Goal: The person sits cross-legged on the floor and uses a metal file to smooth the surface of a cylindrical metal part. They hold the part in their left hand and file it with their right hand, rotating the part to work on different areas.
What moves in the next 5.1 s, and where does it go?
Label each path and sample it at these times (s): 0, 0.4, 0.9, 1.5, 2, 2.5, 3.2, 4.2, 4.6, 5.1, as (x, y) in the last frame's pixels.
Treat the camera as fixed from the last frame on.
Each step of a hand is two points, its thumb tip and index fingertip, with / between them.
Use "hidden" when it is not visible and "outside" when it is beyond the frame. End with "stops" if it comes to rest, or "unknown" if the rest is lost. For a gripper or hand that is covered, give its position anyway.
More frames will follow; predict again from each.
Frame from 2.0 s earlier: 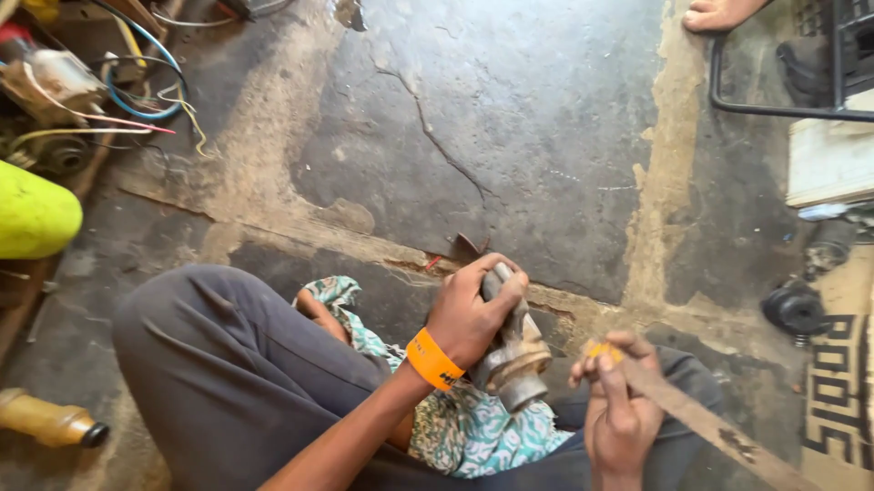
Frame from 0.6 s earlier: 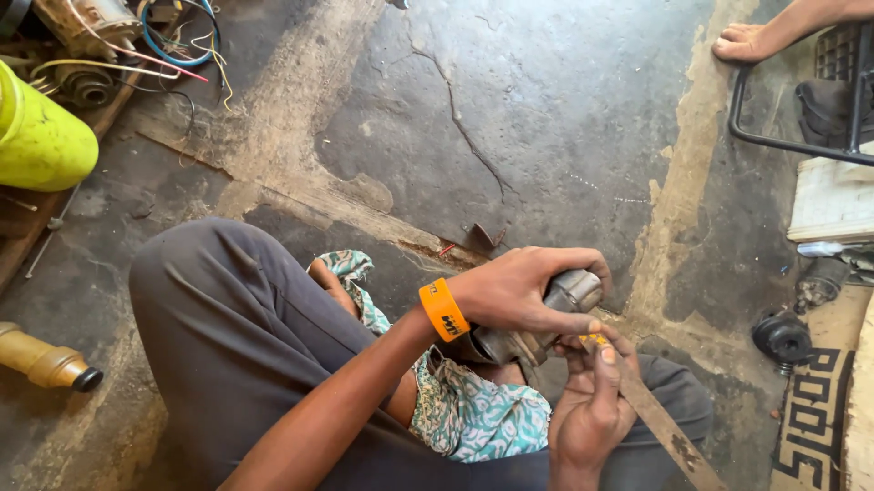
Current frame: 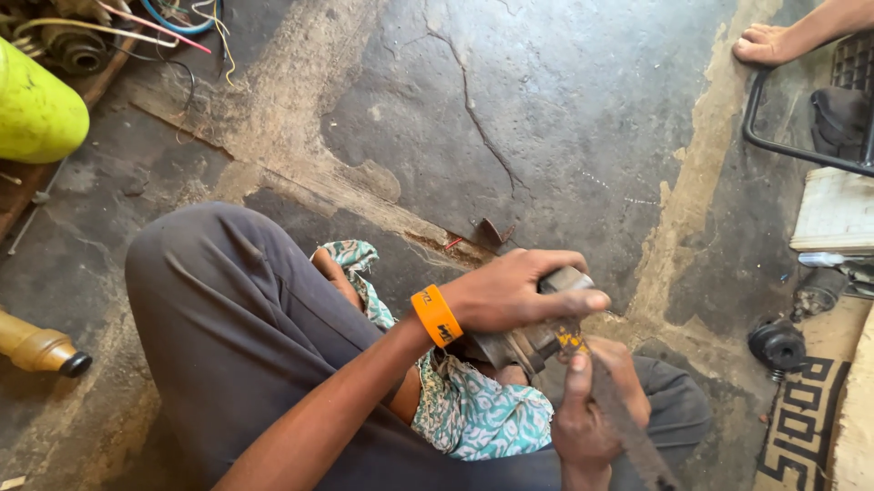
cylindrical metal motor housing: (529, 327) (537, 343) stops
flat metal file with yellow tip: (621, 416) (605, 439) (609, 430) (606, 430) (611, 435) (618, 435) (618, 432) (622, 441) (601, 437) (606, 429)
left hand: (598, 310)/(574, 302) (621, 320)/(590, 308) (618, 324)/(593, 304) (626, 324)/(587, 321) (630, 326)/(590, 316) (629, 329)/(590, 316) (628, 325)/(589, 315) (629, 329)/(593, 311) (629, 328)/(593, 305) (626, 316)/(597, 298)
right hand: (583, 355)/(575, 350) (581, 370)/(577, 367) (589, 373)/(581, 362) (595, 368)/(591, 370) (594, 370)/(591, 371) (598, 370)/(588, 359) (600, 371)/(591, 359) (592, 377)/(592, 367) (577, 380)/(572, 386) (578, 370)/(575, 381)

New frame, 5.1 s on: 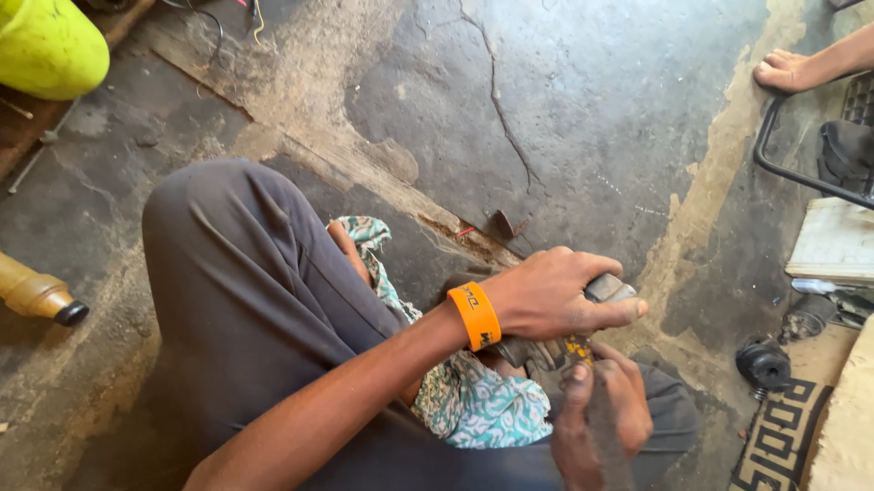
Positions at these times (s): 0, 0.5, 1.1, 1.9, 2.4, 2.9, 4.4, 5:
flat metal file with yellow tip: (604, 420) (603, 419) (621, 417) (619, 422) (636, 419) (622, 424) (606, 433) (603, 430)
left hand: (642, 311)/(608, 293) (640, 309)/(606, 294) (636, 308)/(597, 299) (637, 301)/(593, 291) (636, 308)/(595, 294) (628, 320)/(576, 302) (624, 323)/(575, 306) (617, 320)/(570, 304)
right hand: (583, 360)/(577, 371) (578, 360)/(573, 372) (596, 360)/(593, 354) (591, 364)/(582, 376) (607, 363)/(600, 354) (587, 373)/(578, 366) (578, 373)/(570, 359) (579, 376)/(570, 363)

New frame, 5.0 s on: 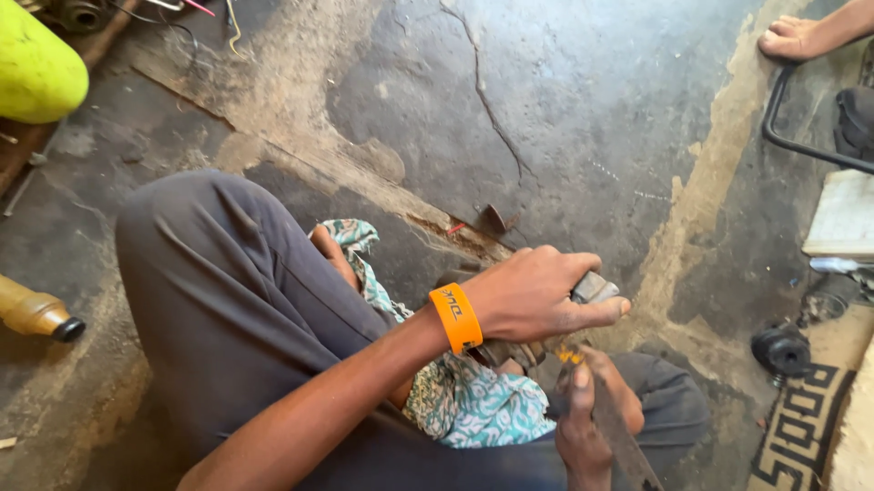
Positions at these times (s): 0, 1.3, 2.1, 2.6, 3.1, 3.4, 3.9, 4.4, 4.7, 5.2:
flat metal file with yellow tip: (610, 421) (618, 419) (594, 419) (585, 423) (610, 431) (605, 417) (588, 450) (585, 419) (598, 417) (597, 420)
left hand: (619, 309)/(572, 294) (624, 323)/(587, 298) (630, 311)/(578, 288) (621, 314)/(577, 290) (608, 308)/(551, 297) (596, 330)/(560, 304) (575, 354)/(554, 324) (606, 320)/(566, 299) (613, 314)/(578, 288) (614, 312)/(574, 298)
right hand: (584, 367)/(576, 354) (593, 358)/(583, 361) (576, 367)/(561, 371) (571, 361)/(564, 354) (587, 378)/(577, 364) (587, 372)/(578, 352) (567, 415)/(563, 396) (571, 386)/(563, 376) (587, 369)/(585, 358) (588, 368)/(586, 361)

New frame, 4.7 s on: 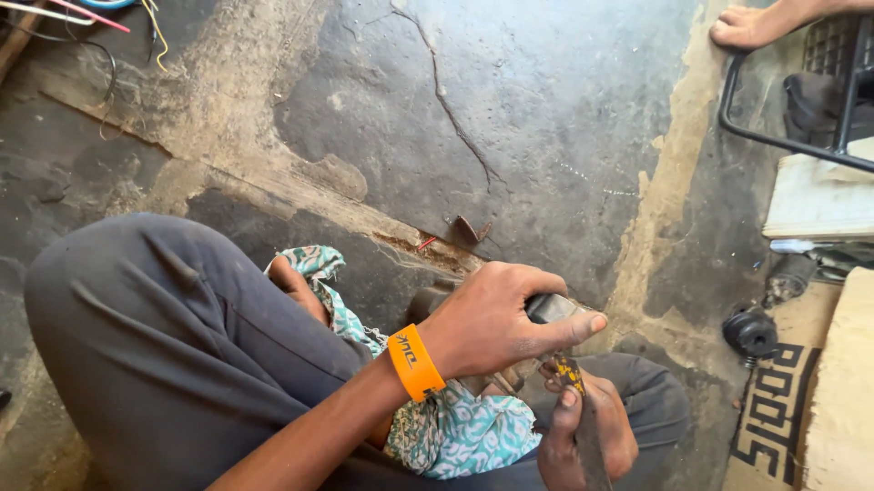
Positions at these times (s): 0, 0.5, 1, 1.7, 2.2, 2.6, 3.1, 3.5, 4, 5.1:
flat metal file with yellow tip: (587, 430) (586, 433) (588, 435) (588, 434) (587, 436) (596, 435) (590, 446) (597, 445) (585, 445) (633, 454)
left hand: (596, 331)/(558, 300) (597, 328)/(555, 311) (598, 330)/(548, 319) (598, 331)/(557, 294) (597, 332)/(558, 290) (599, 333)/(560, 291) (596, 329)/(558, 292) (596, 329)/(559, 292) (596, 325)/(549, 308) (584, 343)/(536, 321)
right hand: (572, 381)/(570, 369) (573, 380)/(570, 371) (574, 382)/(570, 370) (568, 379)/(565, 368) (566, 368)/(573, 362) (566, 370)/(576, 362) (552, 380)/(564, 378) (559, 374)/(571, 372) (561, 362)/(567, 361) (609, 427)/(594, 407)

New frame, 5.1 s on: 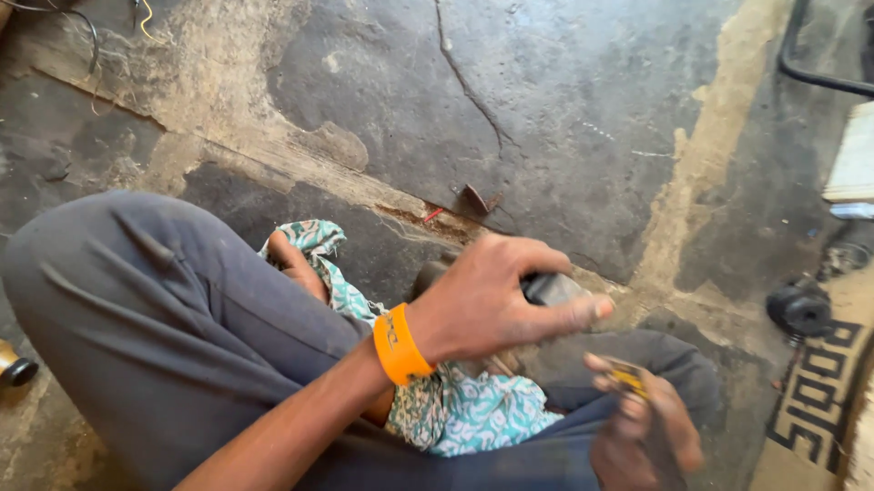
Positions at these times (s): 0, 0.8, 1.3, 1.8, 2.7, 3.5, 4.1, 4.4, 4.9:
cylindrical metal motor housing: (508, 321) (504, 320) (505, 322) (511, 319) (512, 317) (512, 318) (512, 315) (510, 304) (512, 280)
flat metal file with yellow tip: (655, 434) (677, 420) (678, 422) (613, 424) (588, 431) (576, 430) (598, 433) (633, 412) (625, 397)
left hand: (599, 315)/(549, 291) (543, 362)/(547, 333) (601, 317)/(557, 280) (613, 303)/(558, 290) (611, 295)/(572, 275) (607, 295)/(560, 288) (599, 286)/(558, 270) (541, 381)/(491, 262) (501, 357)/(537, 231)
right hand: (630, 405)/(614, 383) (635, 372)/(635, 384) (670, 388)/(654, 378) (584, 360)/(594, 346) (569, 344)/(576, 334) (571, 359)/(600, 362) (583, 357)/(595, 354) (620, 340)/(625, 328) (591, 319)/(586, 311)

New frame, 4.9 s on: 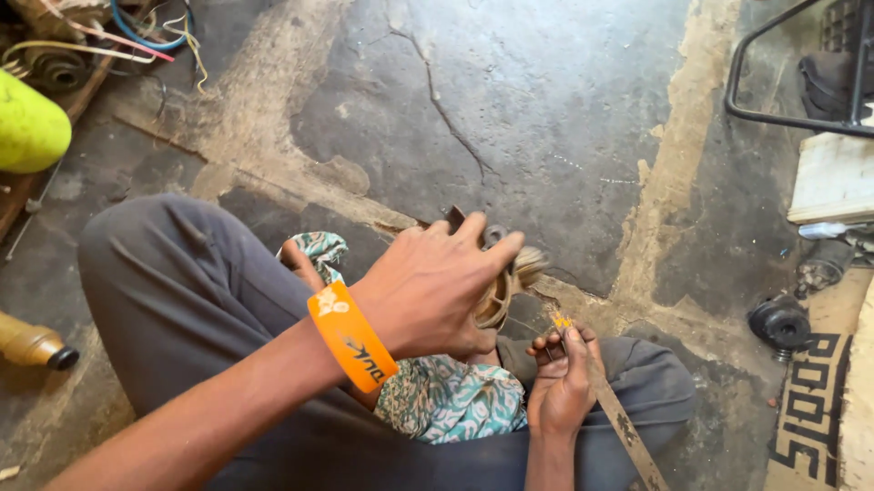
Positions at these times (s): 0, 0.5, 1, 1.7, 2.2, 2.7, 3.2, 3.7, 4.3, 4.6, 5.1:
cylindrical metal motor housing: (489, 280) (465, 308) (464, 316) (454, 312) (455, 313) (447, 312) (444, 311) (443, 313) (450, 313) stops
flat metal file with yellow tip: (613, 409) (580, 410) (557, 410) (554, 415) (559, 421) (562, 421) (540, 419) (554, 424) (618, 486) (571, 445) (564, 414)
left hand: (481, 349)/(507, 237) (474, 363)/(457, 238) (481, 372)/(457, 278) (456, 363)/(444, 287) (452, 364)/(446, 288) (445, 362)/(438, 288) (445, 360)/(437, 285) (442, 360)/(432, 288) (447, 359)/(439, 287) stops
right hand: (576, 335)/(572, 328) (527, 331)/(522, 328) (517, 332)/(525, 332) (504, 329)/(511, 329) (504, 334)/(505, 334) (503, 332)/(494, 339) (499, 338)/(486, 354) (503, 345)/(489, 355) (567, 438)/(564, 415) (553, 407)/(551, 372) (528, 356)/(533, 330)

